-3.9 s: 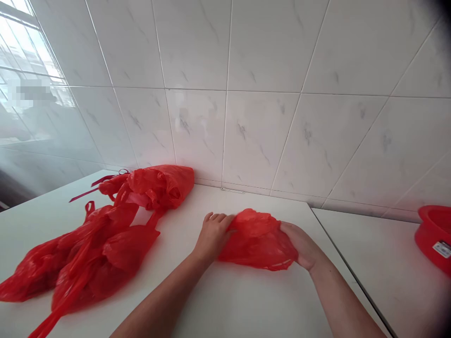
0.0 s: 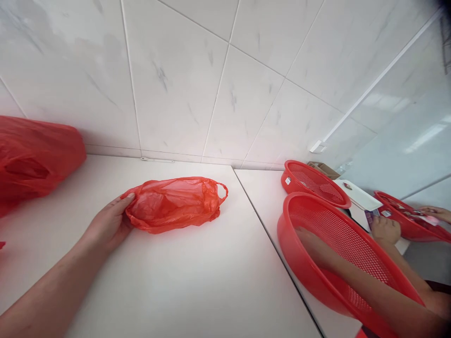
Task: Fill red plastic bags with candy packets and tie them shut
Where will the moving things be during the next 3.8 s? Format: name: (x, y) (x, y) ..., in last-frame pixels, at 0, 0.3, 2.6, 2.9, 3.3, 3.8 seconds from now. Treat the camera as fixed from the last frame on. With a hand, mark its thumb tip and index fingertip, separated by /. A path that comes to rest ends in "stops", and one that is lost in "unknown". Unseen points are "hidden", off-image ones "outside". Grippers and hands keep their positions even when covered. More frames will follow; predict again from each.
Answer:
red and orange candy packets: hidden (305, 220) (181, 203) stops
dark red candy packet: hidden hidden (298, 200) (218, 200) (156, 220) (156, 220)
left hand: (139, 194)/(145, 189) (140, 194)/(147, 188) (137, 193)/(145, 186) (136, 194)/(146, 186) (129, 194)/(146, 186) unknown

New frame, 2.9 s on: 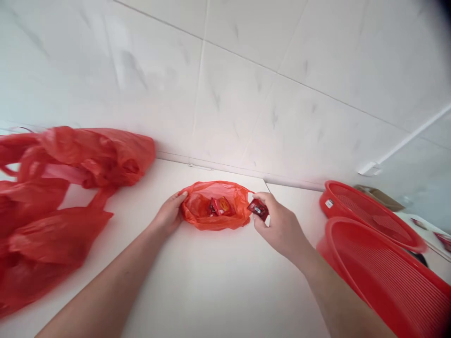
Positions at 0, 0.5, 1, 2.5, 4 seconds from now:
red plastic bag: (215, 206) (215, 209) (222, 206) (239, 208) (231, 218)
dark red candy packet: (259, 208) (204, 217) (204, 217) hidden hidden
right hand: (259, 216)/(253, 199) (249, 199)/(259, 189) (255, 177)/(258, 183) (249, 193)/(242, 166) (236, 192)/(229, 190)

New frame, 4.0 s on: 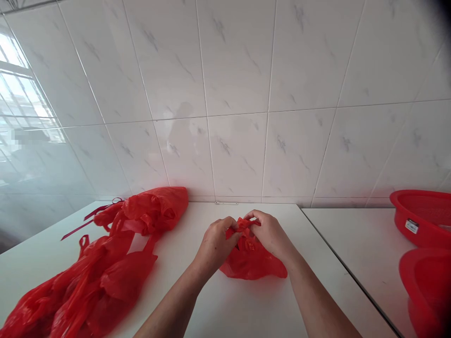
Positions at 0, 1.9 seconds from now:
red plastic bag: (250, 256) (246, 266)
left hand: (236, 233)/(237, 237) (221, 259)/(235, 255)
right hand: (252, 227)/(245, 225) (275, 226)/(275, 229)

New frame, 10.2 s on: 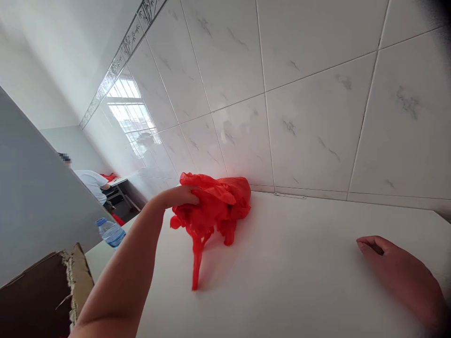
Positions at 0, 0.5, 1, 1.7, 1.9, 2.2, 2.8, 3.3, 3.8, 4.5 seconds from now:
empty red plastic bag: hidden (349, 228) (399, 271) (402, 296) (330, 256) (324, 240) (323, 251) (337, 251) (303, 256) (308, 252)
crumpled red plastic bag: hidden (310, 271) (307, 273) (300, 267) (266, 223) (266, 218) stops

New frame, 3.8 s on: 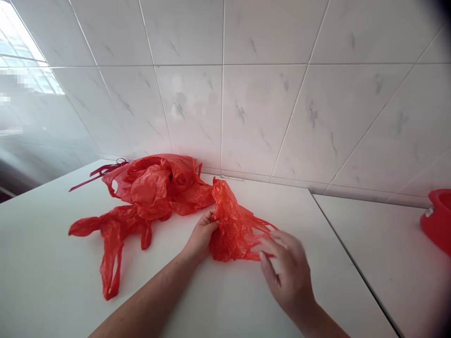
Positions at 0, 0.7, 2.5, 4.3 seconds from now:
empty red plastic bag: (234, 228) (238, 225) (260, 233) (254, 264)
left hand: (225, 223)/(224, 212) (212, 212)/(211, 205) (226, 222)/(228, 223) (257, 238)/(261, 239)
right hand: (261, 263)/(253, 254) (281, 230)/(278, 235) (317, 217)/(313, 217) unknown

